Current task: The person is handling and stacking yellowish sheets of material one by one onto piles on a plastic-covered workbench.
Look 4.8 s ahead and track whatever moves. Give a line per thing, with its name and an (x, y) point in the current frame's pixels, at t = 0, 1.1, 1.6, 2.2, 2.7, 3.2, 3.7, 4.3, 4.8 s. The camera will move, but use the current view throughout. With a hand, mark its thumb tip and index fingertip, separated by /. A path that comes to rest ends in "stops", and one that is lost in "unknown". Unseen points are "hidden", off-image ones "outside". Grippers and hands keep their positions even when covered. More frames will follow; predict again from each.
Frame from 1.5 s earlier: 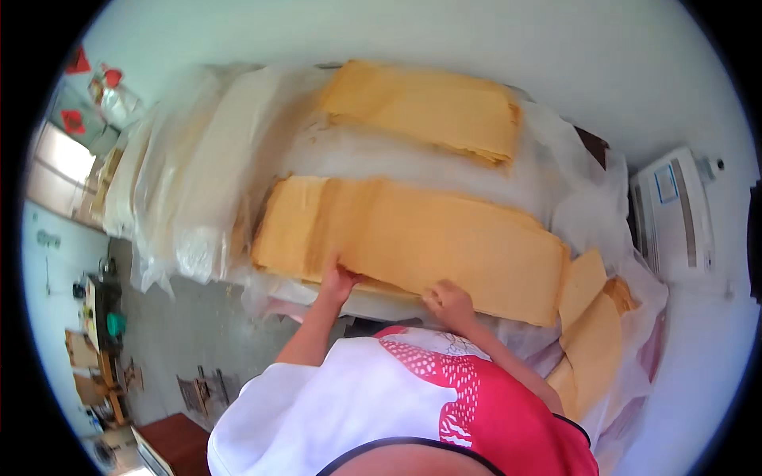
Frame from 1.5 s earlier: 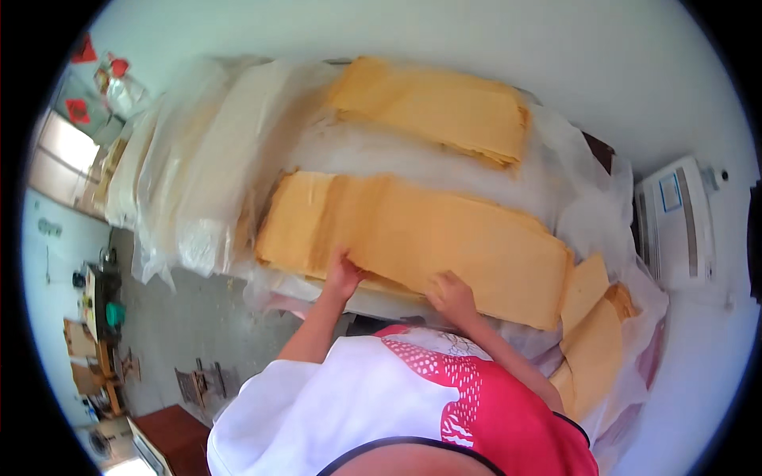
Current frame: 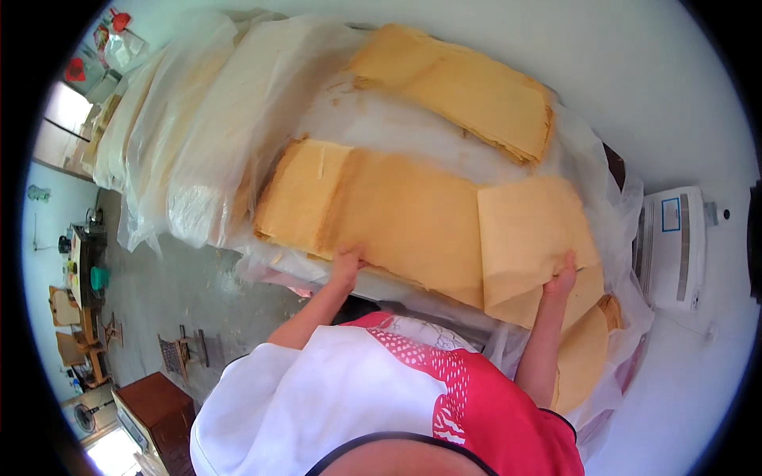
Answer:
yellowish sheet: (533, 244) (645, 299) (577, 274) (386, 215) (381, 217) (398, 223) stops
right hand: (570, 251)/(564, 242) (725, 333)/(724, 324) unknown

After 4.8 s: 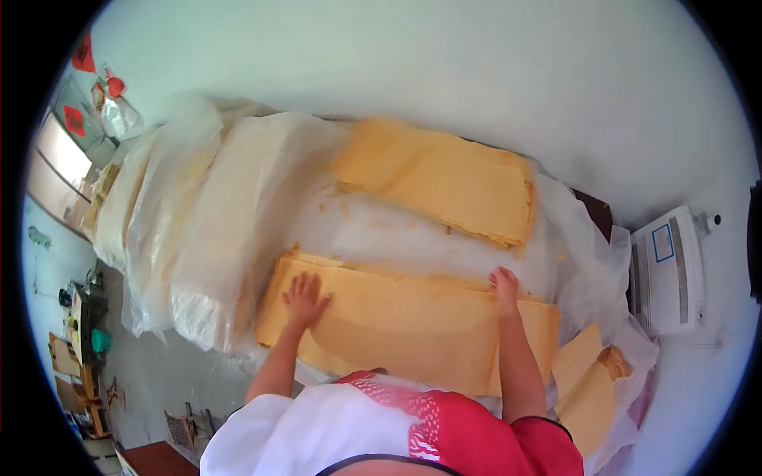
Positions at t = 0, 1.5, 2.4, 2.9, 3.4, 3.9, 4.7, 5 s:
bundle of yellowish sheets: (438, 175) (431, 159) (403, 324) (400, 317) (394, 303) (392, 306) (409, 316) (409, 316)
left hand: (330, 301)/(316, 278) (397, 135)/(398, 132) (311, 353)/(317, 352) (292, 342)/(296, 333) (311, 328)/(311, 325) (312, 346)/(309, 347) (417, 352)/(426, 330) (389, 329)/(385, 299)
right hand: (495, 272)/(495, 270) (512, 209)/(509, 209) (470, 381)/(464, 380) (487, 345)/(493, 333) (483, 343)/(491, 335) (482, 353)/(488, 349) (443, 365)/(455, 346) (455, 361)/(472, 341)

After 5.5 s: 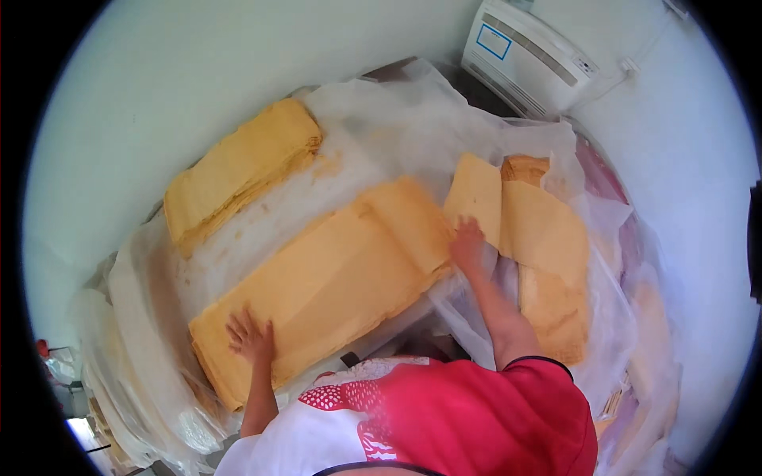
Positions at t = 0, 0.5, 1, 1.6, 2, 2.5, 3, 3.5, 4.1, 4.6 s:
yellowish sheet: (524, 220) (538, 224) (332, 265) (279, 312) (295, 310) stops
left hand: (269, 326)/(242, 311) (317, 309)/(299, 291) (243, 302)/(261, 284) (221, 363)/(206, 348) (245, 335)/(217, 325) (240, 355)/(221, 354) (285, 312)/(269, 290) (308, 312)/(293, 289) (262, 271)/(252, 262) (208, 233)/(207, 231)
right hand: (453, 237)/(461, 221) (504, 205)/(505, 206) (321, 328)/(300, 317) (339, 321)/(327, 302) (325, 308)/(313, 292) (340, 301)/(339, 277) (339, 298)/(342, 270) (372, 276)/(381, 251) (308, 177)/(310, 172) (292, 174)/(285, 154)

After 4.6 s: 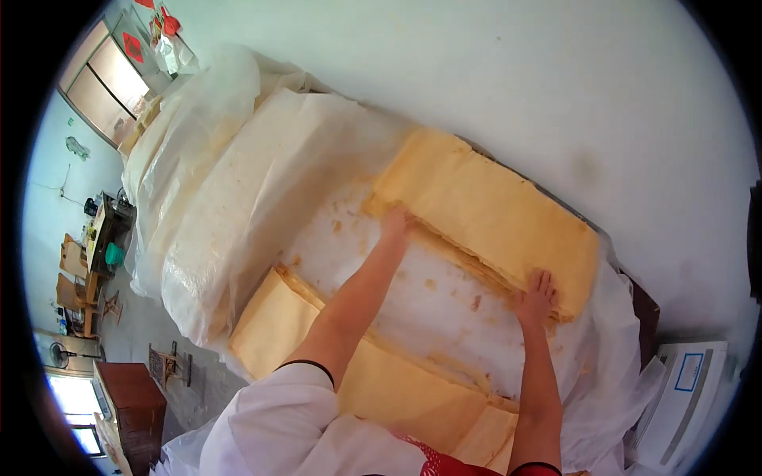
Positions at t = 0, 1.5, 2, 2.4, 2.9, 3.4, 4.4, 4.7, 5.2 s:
bundle of yellowish sheets: (491, 218) (479, 206) (510, 153) (516, 157) (410, 409) (407, 407) (395, 402) (395, 400) (395, 390)
left hand: (389, 203)/(390, 201) (423, 172)/(426, 172) (498, 140)/(502, 138) (462, 151)/(468, 147) (311, 406)/(320, 396) (317, 413)/(325, 412) (314, 420)/(315, 416) (317, 426)/(316, 423) (348, 445)/(351, 444)
right hand: (510, 285)/(528, 264) (505, 285)/(526, 265) (545, 277)/(561, 259) (633, 283)/(639, 254) (488, 473)/(493, 461) (455, 473)/(464, 462) (464, 399)/(485, 391) (471, 399)/(481, 402) (463, 396)/(474, 396)

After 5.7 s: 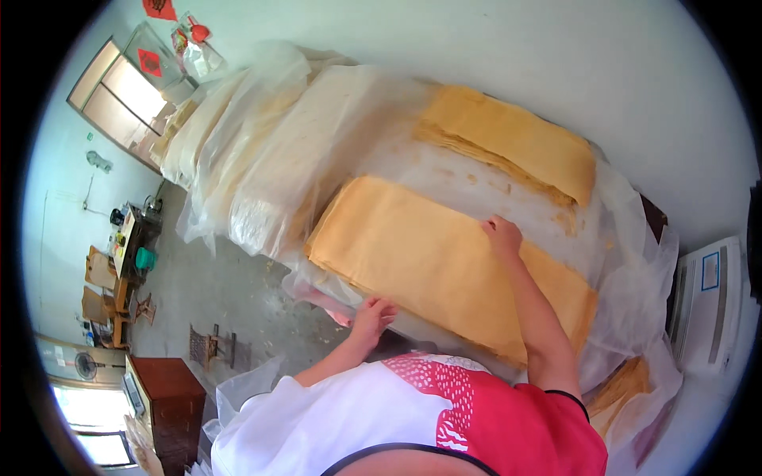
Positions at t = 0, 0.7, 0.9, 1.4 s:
bundle of yellowish sheets: (443, 264) (460, 274) stops
left hand: (387, 300)/(387, 301) (398, 270)/(400, 242) (392, 265)/(395, 236) (472, 292)/(488, 267)
right hand: (483, 224)/(490, 228) (526, 280)/(541, 273) (548, 331)/(565, 324) (525, 449)/(542, 456)

